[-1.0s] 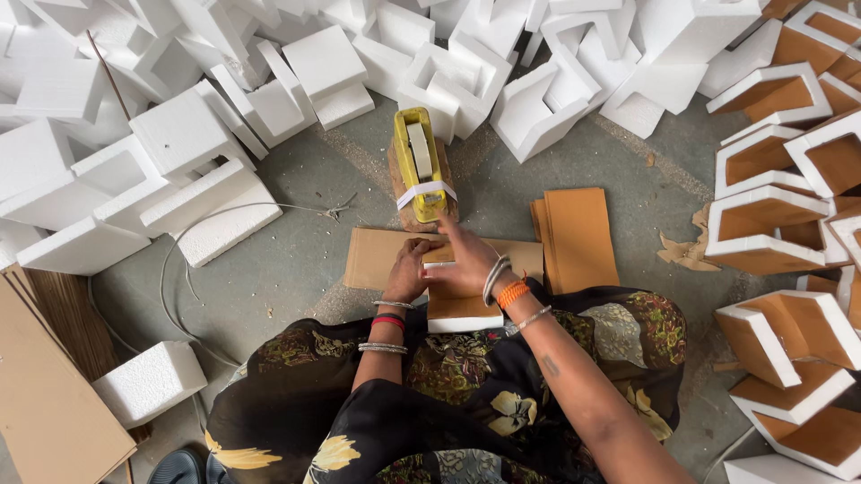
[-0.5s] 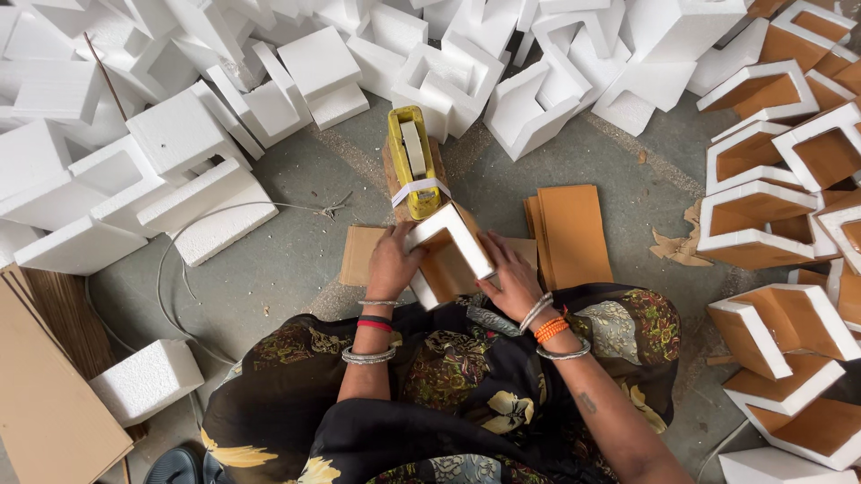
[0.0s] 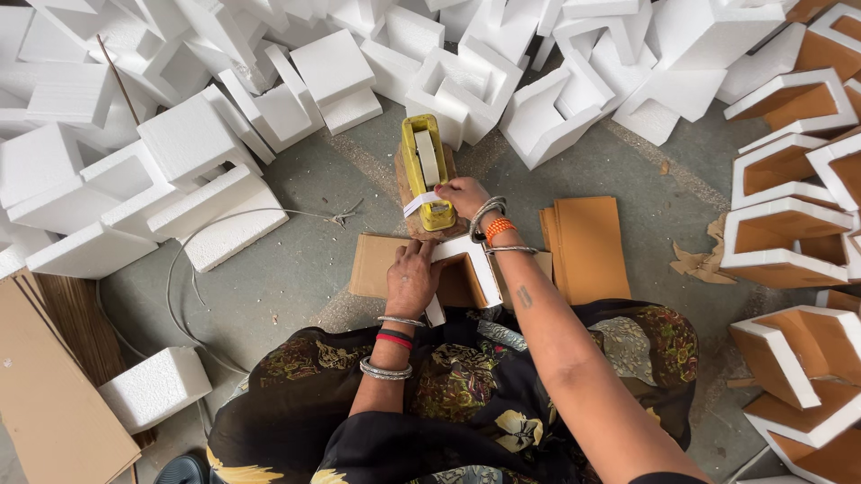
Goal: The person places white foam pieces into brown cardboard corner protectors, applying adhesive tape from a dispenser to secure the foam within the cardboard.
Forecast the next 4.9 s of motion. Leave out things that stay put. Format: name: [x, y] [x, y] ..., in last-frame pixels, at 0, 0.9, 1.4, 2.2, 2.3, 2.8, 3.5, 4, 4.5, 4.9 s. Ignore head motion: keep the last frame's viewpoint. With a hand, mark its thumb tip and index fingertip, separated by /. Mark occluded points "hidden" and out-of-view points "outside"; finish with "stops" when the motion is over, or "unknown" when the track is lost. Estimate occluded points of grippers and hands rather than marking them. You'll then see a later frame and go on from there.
foam corner piece wrapped in brown cardboard: [461, 276] [462, 274] [458, 273] [459, 282] [458, 288] [463, 296] [492, 285] hidden hidden hidden
left hand: [442, 265]/[433, 241] [434, 267]/[435, 241] [431, 267]/[434, 242] [430, 268]/[430, 241] [432, 271]/[432, 244] [440, 295]/[450, 274] [421, 298]/[403, 260] [409, 298]/[392, 261] [443, 324]/[442, 299] [438, 324]/[438, 299]
right hand: [440, 191]/[444, 197] [444, 261]/[446, 258] [441, 273]/[445, 263] [442, 226]/[453, 188] [442, 230]/[453, 192] [453, 263]/[474, 214] [531, 264]/[524, 258] outside [572, 235]/[586, 213] [549, 156]/[542, 123]

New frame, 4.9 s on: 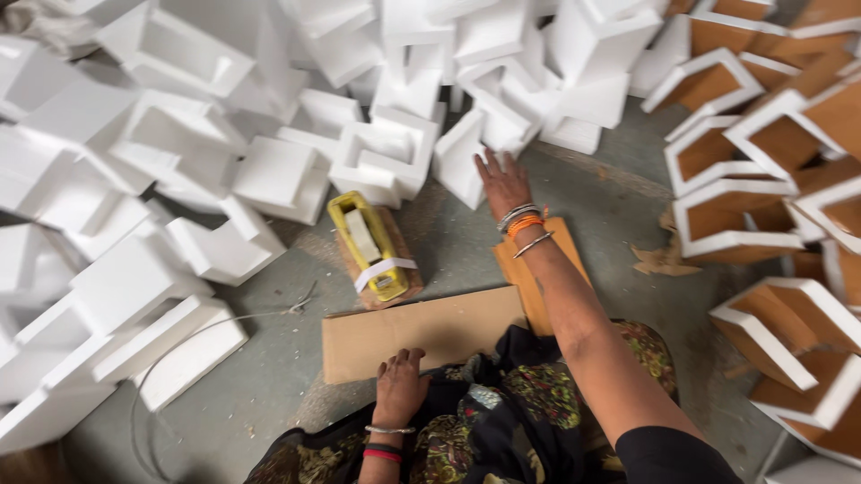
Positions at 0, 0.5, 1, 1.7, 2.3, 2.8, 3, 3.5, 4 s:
white U-shaped foam piece: [471, 155] [470, 240] [443, 342] [447, 333] [447, 338] [438, 346] [439, 346] [441, 336] [395, 334]
left hand: [427, 378]/[421, 352] [371, 343]/[341, 327] [355, 344]/[330, 335] [349, 351]/[336, 344] [366, 356]/[335, 335] [377, 357]/[357, 337] [377, 361]/[354, 339] [432, 342]/[401, 328] [376, 347]/[349, 320]
right hand: [493, 185]/[478, 156] [493, 285]/[490, 261] [487, 363]/[459, 358] [496, 345]/[476, 345] [488, 352]/[472, 350] [480, 356]/[471, 354] [480, 357]/[471, 354] [476, 355]/[465, 351] [496, 313]/[506, 296]

